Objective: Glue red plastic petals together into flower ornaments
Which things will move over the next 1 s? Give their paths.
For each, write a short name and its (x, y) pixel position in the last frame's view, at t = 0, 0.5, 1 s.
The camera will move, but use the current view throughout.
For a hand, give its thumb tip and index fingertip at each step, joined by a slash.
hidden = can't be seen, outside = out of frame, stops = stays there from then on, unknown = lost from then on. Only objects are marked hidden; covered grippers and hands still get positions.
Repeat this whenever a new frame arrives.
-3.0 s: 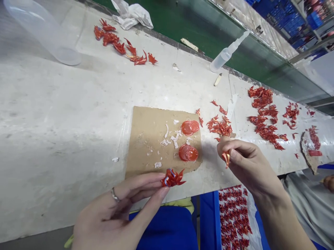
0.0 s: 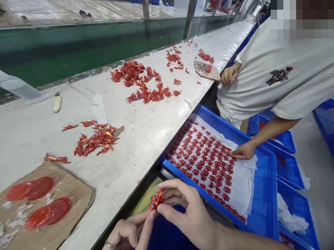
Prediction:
red plastic ornament with blue-white trim: (157, 201) (163, 191) (227, 189)
right hand: (154, 210)/(155, 190) (157, 196)/(162, 185) (224, 185)/(228, 187)

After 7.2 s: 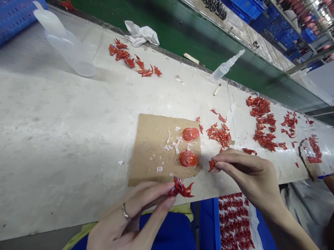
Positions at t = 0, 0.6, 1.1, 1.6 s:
red plastic ornament with blue-white trim: (181, 188) (166, 171) (166, 169) (170, 170)
red and gold plastic petal: (212, 165) (196, 162) (194, 161) (217, 166)
left hand: (166, 194)/(170, 187) (155, 182)/(156, 174) (158, 179)/(159, 172) (161, 179)/(161, 174)
right hand: (213, 162)/(210, 162) (201, 157)/(195, 158) (200, 158)/(194, 158) (217, 160)/(212, 160)

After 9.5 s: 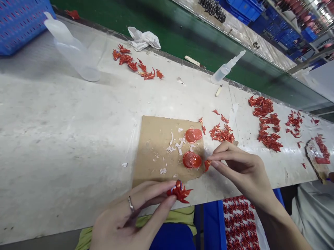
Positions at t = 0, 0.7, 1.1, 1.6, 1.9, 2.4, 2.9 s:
red plastic ornament with blue-white trim: (180, 192) (176, 186) (179, 187) (182, 186) (191, 180) (198, 184) (196, 185)
red and gold plastic petal: (207, 165) (199, 163) (199, 162) (207, 163) (235, 174) (204, 190) (201, 189)
left hand: (168, 193)/(174, 185) (166, 189)/(171, 182) (169, 188)/(174, 181) (170, 188)/(175, 183) (181, 185)/(180, 191) (185, 189)/(167, 218) (183, 190)/(169, 224)
right hand: (210, 161)/(206, 160) (206, 160)/(199, 162) (206, 159)/(198, 161) (211, 158)/(207, 159) (234, 167)/(230, 171) (208, 187)/(201, 189) (208, 185)/(199, 187)

